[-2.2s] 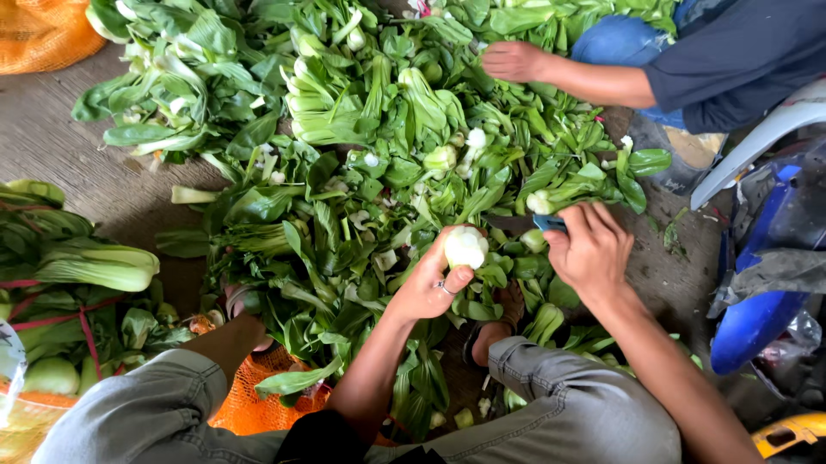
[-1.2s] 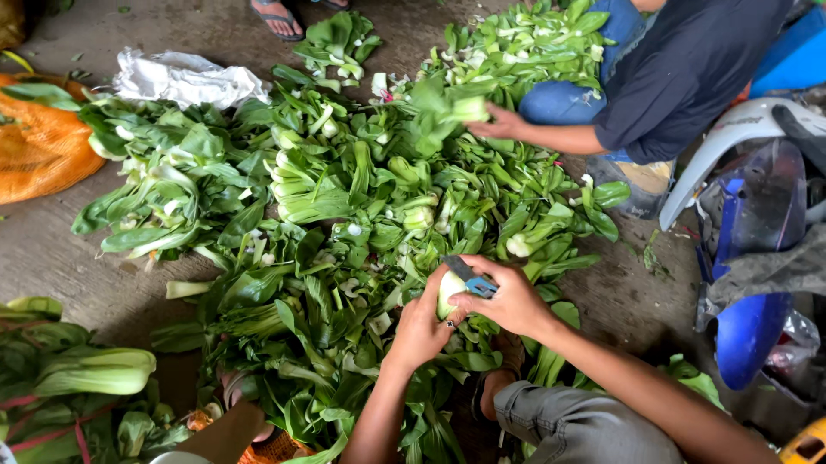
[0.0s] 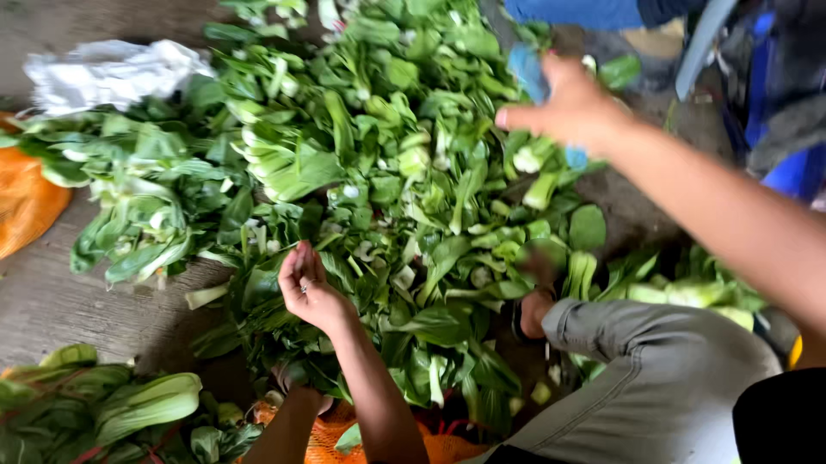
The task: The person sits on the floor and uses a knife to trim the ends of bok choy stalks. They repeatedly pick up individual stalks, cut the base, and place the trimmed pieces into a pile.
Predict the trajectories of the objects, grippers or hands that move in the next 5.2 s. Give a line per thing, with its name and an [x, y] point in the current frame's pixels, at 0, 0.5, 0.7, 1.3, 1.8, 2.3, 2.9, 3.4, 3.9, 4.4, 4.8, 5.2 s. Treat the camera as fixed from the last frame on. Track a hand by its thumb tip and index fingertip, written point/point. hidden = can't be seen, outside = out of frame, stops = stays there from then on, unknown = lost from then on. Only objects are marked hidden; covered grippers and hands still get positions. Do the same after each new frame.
blue-handled utility knife: [527, 71] [718, 186] [728, 168] [628, 129] [589, 120] [591, 164] [576, 164] [555, 178] [575, 163] [639, 182] [599, 177] [600, 164]
bok choy head: [413, 160] [413, 160] [423, 136] [396, 143] [458, 195] [524, 195] [541, 196] [536, 206] [541, 201] [573, 223] [533, 200] [535, 179]
left hand: [302, 272]/[296, 253] [432, 185]/[429, 167] [445, 157]/[430, 124] [429, 134]/[374, 120] [503, 189]/[459, 173] [560, 212]/[523, 165] [557, 206]/[545, 188] [548, 203]/[536, 201] [515, 208]/[503, 196] [628, 252]/[592, 181] [581, 215]/[552, 181] [600, 187]/[548, 150]
right hand: [513, 121]/[532, 98] [707, 230]/[694, 206] [683, 190]/[679, 167] [609, 150]/[610, 169] [560, 154]/[579, 165] [572, 218]/[561, 171] [570, 223]/[545, 173] [558, 233]/[535, 185] [573, 221]/[554, 180] [636, 236]/[582, 183] [622, 177]/[642, 161] [626, 155]/[635, 147]

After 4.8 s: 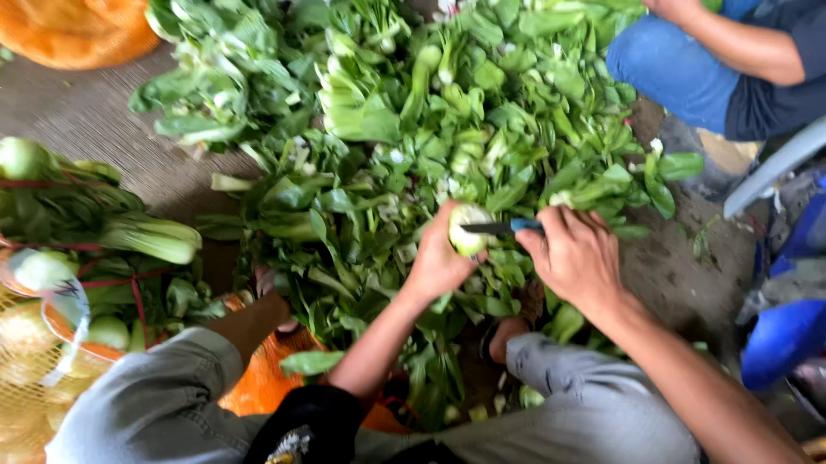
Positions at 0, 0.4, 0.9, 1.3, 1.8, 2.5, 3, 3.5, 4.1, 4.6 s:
blue-handled utility knife: [510, 227] [516, 218] [536, 213] [511, 242] [526, 254] [588, 196] [597, 206] [577, 223] [540, 231] [538, 221]
bok choy head: [469, 229] [474, 213] [459, 209] [478, 225] [501, 246] [504, 231] [526, 218] [515, 232] [504, 212] [510, 219]
left hand: [486, 252]/[474, 213] [504, 234]/[482, 187] [490, 221]/[472, 193] [501, 252]/[485, 206] [517, 274]/[513, 228] [526, 256]/[498, 202] [435, 188]/[408, 158] [523, 259]/[527, 199] [511, 241]/[499, 193] [531, 239]/[505, 199]
right hand: [525, 234]/[547, 230] [536, 219]/[548, 217] [551, 218]/[558, 218] [518, 248]/[554, 232] [534, 261]/[566, 241] [566, 220]/[572, 224] [544, 243]/[578, 234] [535, 244]/[554, 222] [549, 237]/[577, 223] [546, 228]/[576, 217]

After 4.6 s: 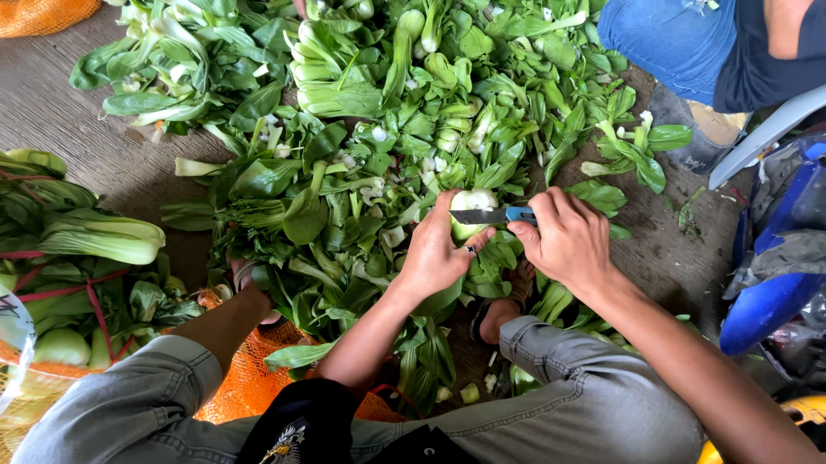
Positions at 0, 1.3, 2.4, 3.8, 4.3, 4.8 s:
blue-handled utility knife: [501, 215] [520, 224] [495, 234] [520, 209] [473, 228] outside
bok choy head: [472, 214] [477, 230] [465, 223] [505, 215] [465, 257] hidden
left hand: [493, 234]/[467, 193] [461, 251]/[477, 211] [462, 254]/[484, 208] [477, 259]/[463, 187] [326, 161]/[289, 133] [315, 151]/[292, 131]
right hand: [508, 222]/[538, 211] [491, 253]/[490, 214] [497, 244]/[531, 222] [501, 231]/[509, 193] [474, 266]/[482, 246] outside

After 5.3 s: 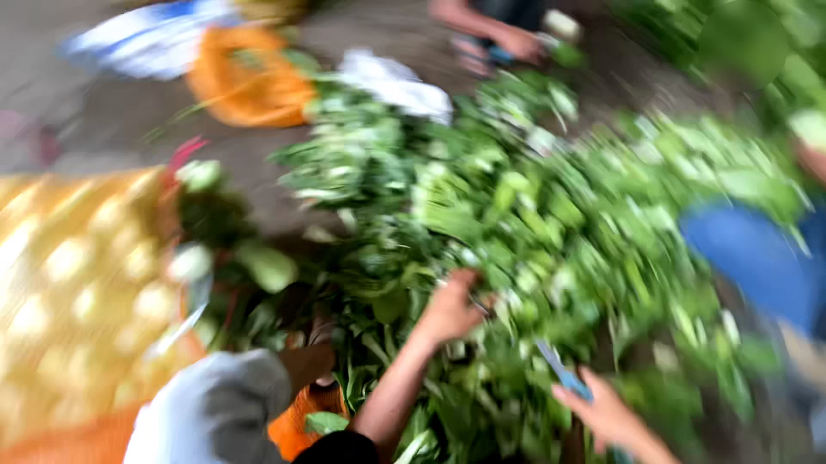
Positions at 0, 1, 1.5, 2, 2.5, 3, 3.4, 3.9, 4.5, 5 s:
blue-handled utility knife: [568, 376] [591, 395] [642, 386] [607, 394] [591, 395] [698, 388] [773, 423] [692, 423] [683, 402] [659, 350]
slender bok choy head: hidden hidden hidden hidden hidden hidden hidden hidden [537, 294] [506, 285]
left hand: [494, 296]/[478, 269] [497, 302]/[481, 275] [472, 313]/[451, 275] [447, 348]/[432, 310] [445, 325]/[443, 311] [460, 317]/[464, 299] [481, 341]/[484, 334] [523, 306]/[541, 294] [537, 302]/[548, 285] [537, 302]/[498, 264]
right hand: [560, 381]/[571, 381] [602, 402]/[585, 381] [631, 395]/[628, 366] [621, 397]/[633, 368] [596, 417]/[597, 377] [688, 414]/[679, 399] [775, 442]/[748, 446] [708, 447]/outside [701, 427]/[682, 445] [693, 379]/[679, 409]

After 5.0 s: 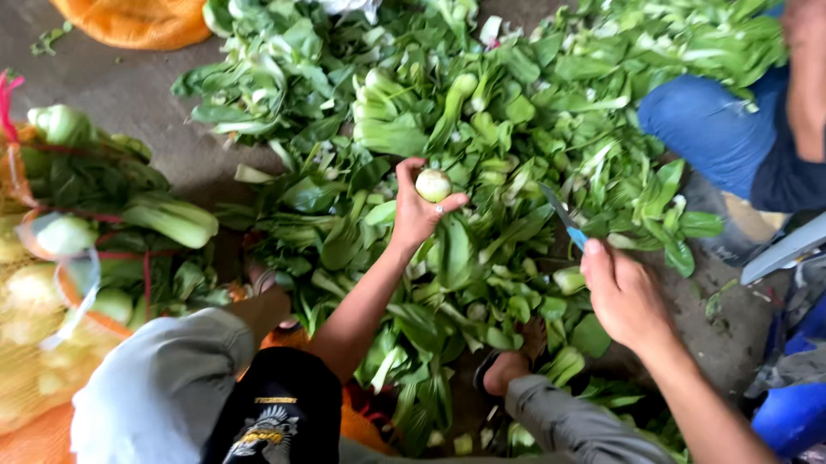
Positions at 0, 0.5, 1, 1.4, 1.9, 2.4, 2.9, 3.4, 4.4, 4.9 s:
blue-handled utility knife: [569, 227] [565, 238] [502, 254] [555, 217] [552, 229] [590, 217] [570, 225] [551, 239] [626, 316] [671, 307]
slender bok choy head: [432, 187] [468, 229] [480, 238] [484, 255] [484, 258] [474, 253] [462, 226] [511, 258] hidden hidden
large bok choy head: [390, 137] [390, 137] [390, 137] [390, 137] [390, 137] [390, 137] [390, 137] [390, 137] [390, 137] [395, 157]
left hand: [463, 200]/[423, 167] [483, 239]/[452, 211] [492, 254]/[474, 220] [502, 269]/[484, 236] [507, 282]/[509, 235] [466, 211]/[459, 203] [479, 239]/[457, 211] [410, 201]/[387, 170] [378, 136]/[353, 118] [386, 166]/[371, 132]
right hand: [595, 247]/[586, 275] [576, 254]/[593, 255] [521, 270]/[555, 268] [562, 239]/[588, 250] [527, 260]/[529, 234] [574, 242]/[563, 253] [532, 258]/[540, 239] [523, 281]/[541, 264] [620, 337]/[609, 320] [643, 331]/[632, 318]

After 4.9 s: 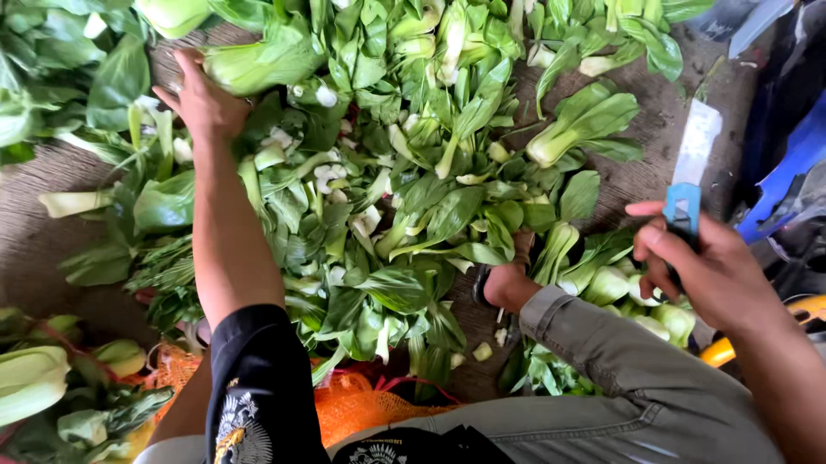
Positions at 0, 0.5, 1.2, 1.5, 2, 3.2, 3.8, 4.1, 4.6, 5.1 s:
blue-handled utility knife: [685, 196] [567, 185] [577, 212] [555, 208] [488, 239] [500, 210] [578, 124] [511, 225] [511, 262] [544, 178]
large bok choy head: [258, 64] [258, 153] [504, 299] [499, 280] [462, 246] [461, 270] [516, 350] [469, 316] [468, 316] [491, 337]
left hand: [253, 89]/[197, 44] [316, 142]/[202, 98] [492, 285]/[467, 191] [484, 266]/[474, 196] [483, 228]/[412, 168] [463, 276]/[444, 173] [488, 343]/[507, 264] [459, 319]/[460, 213] [428, 328]/[472, 251] [442, 347]/[495, 280]
right hand: [653, 237]/[635, 217] [594, 202]/[560, 230] [516, 278]/[525, 221] [512, 258]/[525, 218] [515, 268]/[549, 230] [543, 206]/[542, 195] [593, 140]/[592, 137] [563, 222]/[557, 211] [569, 233]/[563, 232] [567, 179]/[569, 173]

